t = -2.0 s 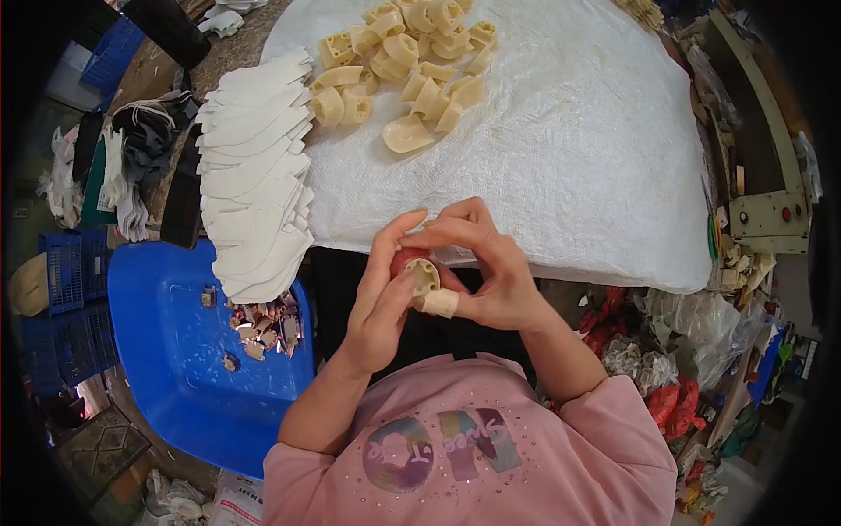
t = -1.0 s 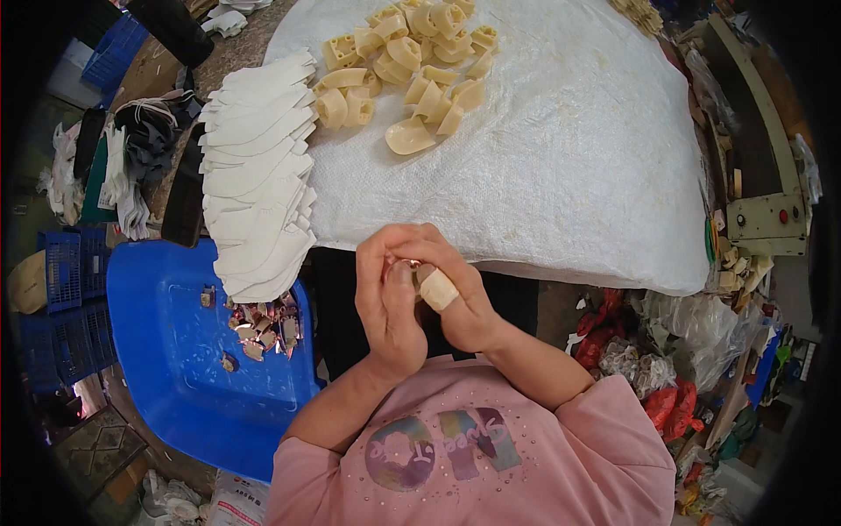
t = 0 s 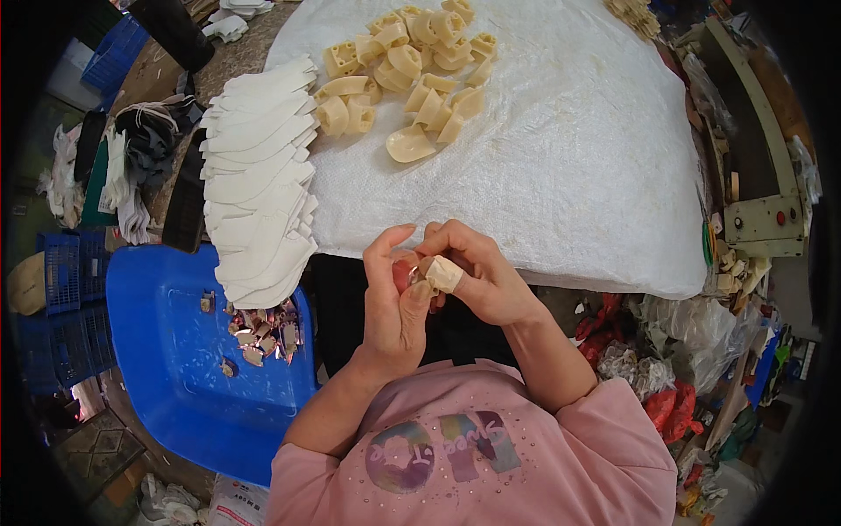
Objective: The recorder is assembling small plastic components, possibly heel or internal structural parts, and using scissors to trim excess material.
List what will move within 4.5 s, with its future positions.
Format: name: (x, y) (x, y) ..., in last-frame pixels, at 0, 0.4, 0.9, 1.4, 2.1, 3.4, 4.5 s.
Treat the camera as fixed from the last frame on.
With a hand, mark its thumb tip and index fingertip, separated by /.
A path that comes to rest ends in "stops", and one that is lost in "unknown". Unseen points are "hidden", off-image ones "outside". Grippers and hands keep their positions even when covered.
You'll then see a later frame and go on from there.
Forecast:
beige heel with metallic pink wrap: (414, 275) (404, 276) (417, 260) (433, 278) (426, 269) (290, 325) hidden
left hand: (424, 286)/(412, 224) (371, 289)/(381, 209) (430, 283)/(405, 232) (436, 286)/(420, 248) (450, 273)/(410, 256) (310, 322)/(277, 309) (259, 293)/(226, 275)
right hand: (427, 269)/(423, 267) (445, 250)/(422, 236) (434, 259)/(430, 243) (440, 244)/(436, 252) (446, 245)/(416, 236) unknown

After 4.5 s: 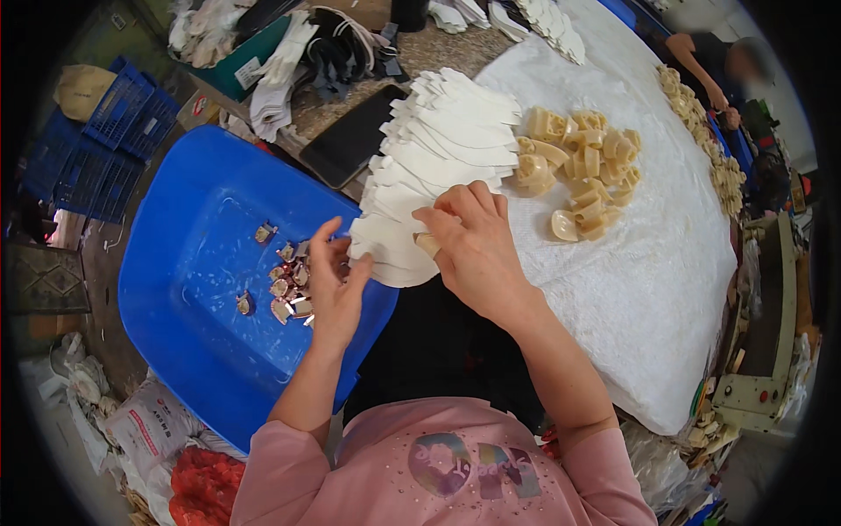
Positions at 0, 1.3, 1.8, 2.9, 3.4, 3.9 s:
white-backed metallic pink wrap strip: (394, 263) (378, 254) (388, 256) (398, 254) (520, 269) (531, 236)
left hand: (371, 259)/(340, 223) (392, 251)/(354, 203) (386, 245)/(375, 228) (376, 250)/(373, 241) (463, 310)/(468, 258) (533, 231)/(544, 202)
right hand: (435, 241)/(424, 222) (398, 237)/(384, 221) (423, 236)/(396, 222) (441, 249)/(407, 235) (556, 281)/(567, 268) (545, 310)/(569, 281)

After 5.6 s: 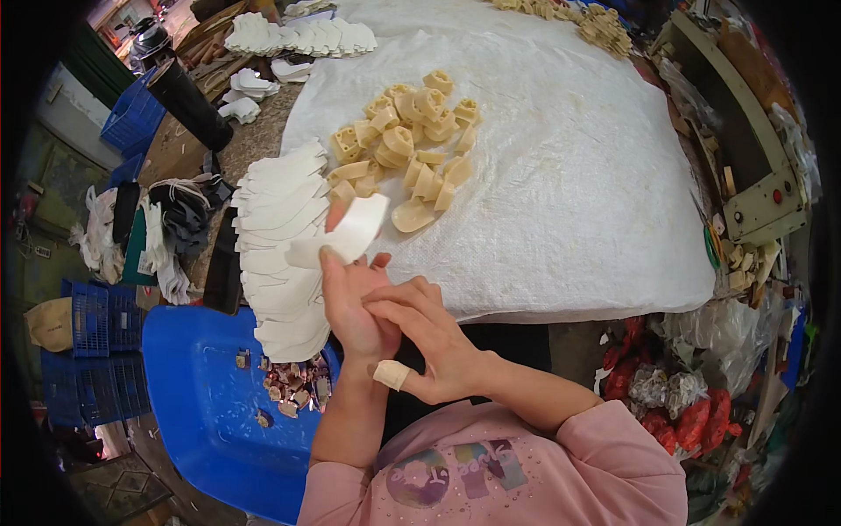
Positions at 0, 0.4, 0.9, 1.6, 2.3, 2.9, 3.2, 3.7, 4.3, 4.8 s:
white-backed metallic pink wrap strip: (344, 238) (354, 246) (374, 217) (466, 238) (401, 247) (390, 269) (389, 272) (385, 281) (419, 285) (377, 266)
beige plastic heel block: hidden hidden hidden (466, 201) (455, 214) stops
beige plastic heel block: hidden hidden hidden (490, 195) (497, 225) (485, 225) (480, 225) (497, 234) stops
left hand: (325, 247)/(337, 206) (331, 253)/(347, 213) (361, 220)/(379, 185) (473, 244)/(480, 210) (397, 254)/(406, 215) (391, 272)/(385, 233) (391, 276)/(387, 238) (379, 289)/(383, 252) (423, 282)/(424, 252) (384, 274)/(395, 250)
right hand: (383, 360)/(374, 311) (437, 199)/(448, 171) (480, 216)/(459, 198) (494, 204)/(474, 178) (506, 238)/(501, 212) (447, 249)/(429, 236) (471, 233)/(473, 213) (452, 256)/(433, 230) (450, 250)/(445, 238) (488, 278)/(463, 251)

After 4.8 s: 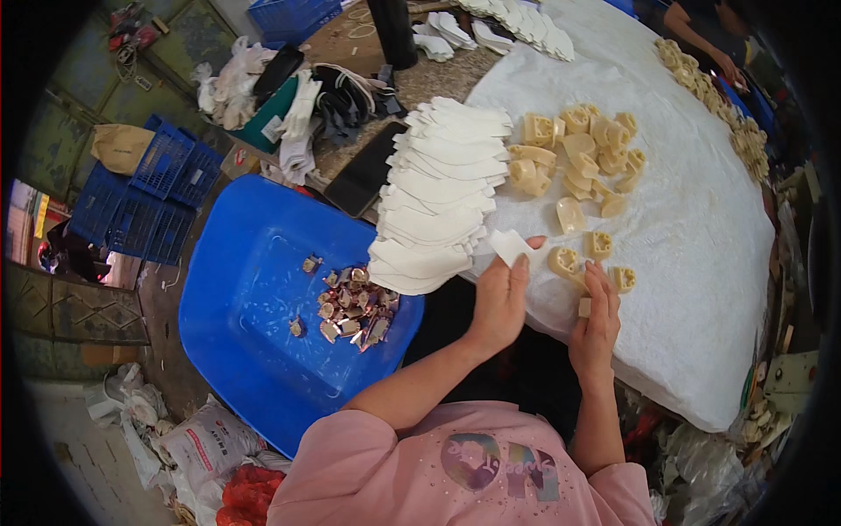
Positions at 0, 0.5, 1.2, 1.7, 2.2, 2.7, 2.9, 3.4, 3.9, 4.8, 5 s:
white-backed metallic pink wrap strip: (515, 249) (507, 278) (520, 289) (527, 285) (530, 302) (543, 314) (542, 316) (526, 295) (555, 311) (548, 335) (540, 336)
beige plastic heel block: (582, 279) (584, 307) (555, 315) (550, 302) (540, 304) (555, 313) (551, 320) (532, 295) (540, 327) (542, 337) (540, 336)
left hand: (522, 258)/(534, 243) (500, 277)/(522, 258) (522, 298)/(548, 285) (515, 292)/(527, 278) (522, 307)/(530, 292) (536, 313)/(540, 297) (545, 315)/(539, 309) (514, 308)/(526, 304) (532, 330)/(536, 328) (524, 333)/(523, 337) (527, 335)/(523, 338)
right hand: (588, 308)/(584, 275) (577, 318)/(595, 289) (555, 317)/(574, 304) (556, 312)/(568, 299) (554, 329)/(549, 317) (557, 322)/(557, 308) (557, 330)/(553, 315) (545, 322)/(545, 299) (581, 312)/(564, 300) (552, 329)/(546, 299) (539, 331)/(540, 304)

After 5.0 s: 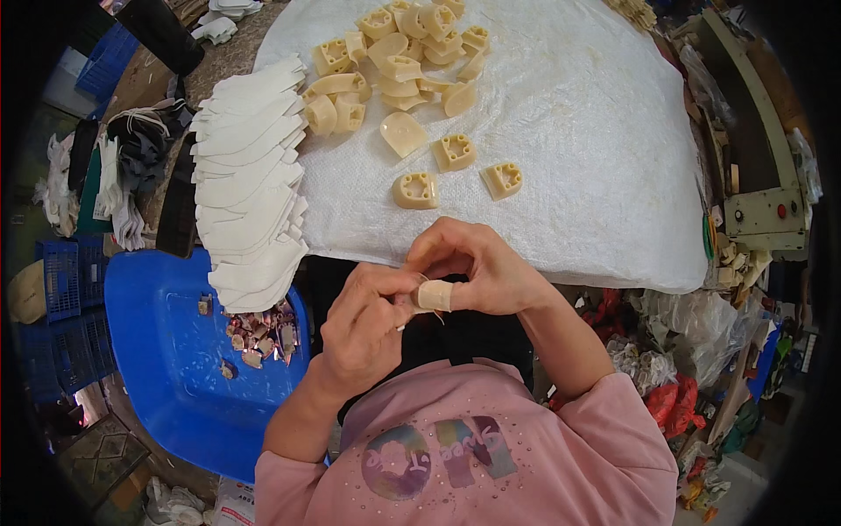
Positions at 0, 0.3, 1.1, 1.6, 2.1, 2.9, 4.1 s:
white-backed metallic pink wrap strip: (423, 297) (395, 272) (422, 272) (410, 289) (422, 300) (403, 278) (424, 294)
beige plastic heel block: (423, 297) (400, 276) (421, 272) (419, 284) (426, 297) (409, 280) (427, 287)
left hand: (410, 300)/(399, 312) (399, 278)/(387, 273) (414, 278)/(404, 269) (396, 280)/(402, 223) (389, 290)/(405, 224) (394, 276)/(389, 224) (428, 298)/(428, 253)
right hand: (418, 293)/(409, 258) (426, 252)/(415, 213) (429, 279)/(431, 258) (424, 295)/(418, 233) (411, 255)/(396, 266) (416, 282)/(390, 246) (435, 262)/(437, 266)

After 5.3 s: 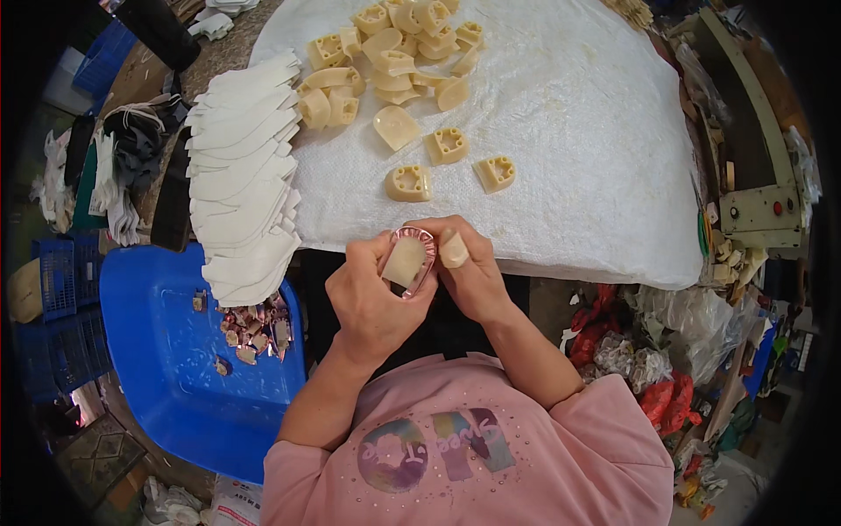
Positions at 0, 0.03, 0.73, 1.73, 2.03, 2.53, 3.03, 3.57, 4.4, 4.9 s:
white-backed metallic pink wrap strip: (410, 259) (408, 259) (297, 309) hidden hidden hidden hidden hidden hidden hidden
beige plastic heel block: (407, 260) (406, 261) (296, 311) hidden hidden hidden hidden hidden hidden hidden
beige plastic heel block: (407, 183) (407, 183) (407, 183) (407, 183) (407, 183) (408, 180) (454, 192) (449, 210) (399, 258) (385, 248)
white-backed metallic pink wrap strip: (250, 285) (250, 285) (250, 285) (226, 290) (289, 262) (332, 244) (336, 241) (336, 229) (346, 253) (355, 247)
left hand: (430, 257)/(390, 241) (432, 258)/(390, 239) (313, 309)/(281, 296) (239, 278)/(200, 263) (222, 288)/(186, 277) (315, 246)/(344, 226) (317, 240)/(345, 225) (318, 232)/(351, 212) (355, 259)/(388, 229) (344, 255)/(355, 244)
right hand: (440, 236)/(408, 229) (446, 233)/(408, 231) (365, 238)/(344, 215) (255, 276)/(232, 269) (345, 206)/(334, 188) (434, 209)/(403, 185) (460, 211)/(457, 185) (454, 224)/(442, 201) (408, 252)/(405, 241) (412, 262)/(400, 250)

